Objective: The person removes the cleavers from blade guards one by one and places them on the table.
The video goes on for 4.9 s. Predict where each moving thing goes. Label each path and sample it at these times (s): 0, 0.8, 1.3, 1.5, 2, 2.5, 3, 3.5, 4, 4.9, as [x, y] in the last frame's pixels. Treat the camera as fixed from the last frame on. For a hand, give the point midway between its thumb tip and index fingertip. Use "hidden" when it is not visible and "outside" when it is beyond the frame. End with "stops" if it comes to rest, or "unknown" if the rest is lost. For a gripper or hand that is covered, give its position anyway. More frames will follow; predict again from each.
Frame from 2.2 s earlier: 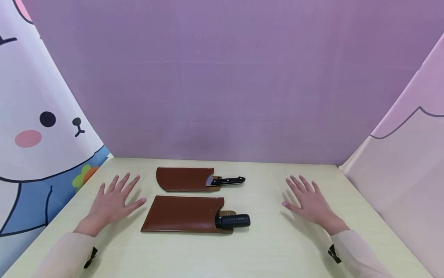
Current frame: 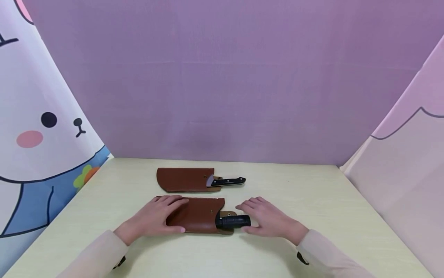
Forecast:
right hand: [237, 219] [229, 224] [229, 224] [228, 224] [227, 225] [229, 222] [230, 222] [230, 221] [231, 220] [236, 221]

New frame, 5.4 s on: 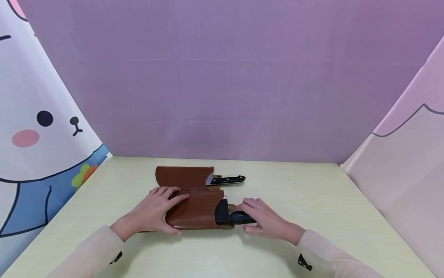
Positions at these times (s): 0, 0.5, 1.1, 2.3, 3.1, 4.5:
black-bladed cleaver: [226, 216] [226, 215] [228, 214] [232, 213] [235, 214] [239, 215]
rectangular brown leather blade guard: [186, 210] [184, 210] [182, 211] [179, 213] [177, 214] [173, 214]
left hand: [184, 214] [181, 215] [179, 215] [175, 217] [173, 217] [169, 218]
right hand: [238, 220] [242, 220] [247, 220] [259, 222] [264, 222] [273, 224]

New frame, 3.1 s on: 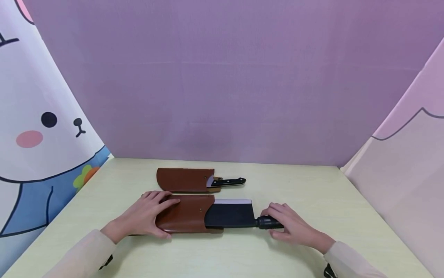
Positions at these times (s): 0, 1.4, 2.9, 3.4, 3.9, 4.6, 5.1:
black-bladed cleaver: [235, 215] [239, 217] [259, 214] [263, 216] stops
right hand: [264, 224] [274, 226] [295, 225] [300, 226] [301, 228] [300, 226] [299, 225]

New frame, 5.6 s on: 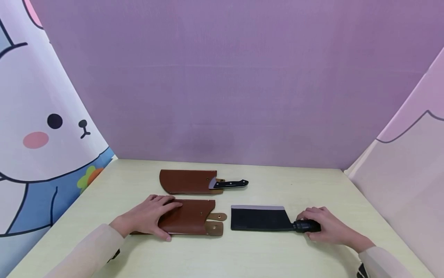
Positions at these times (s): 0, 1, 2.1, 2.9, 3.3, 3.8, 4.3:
left hand: [175, 221] [175, 220] [180, 198] [186, 187] [189, 182] [189, 179] [191, 182]
right hand: [301, 228] [300, 226] [274, 206] [256, 190] [247, 183] [239, 180] [235, 183]

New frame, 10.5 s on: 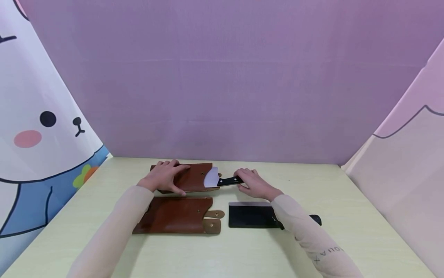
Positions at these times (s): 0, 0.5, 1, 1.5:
right hand: [234, 182] [237, 181] [241, 181] [244, 181]

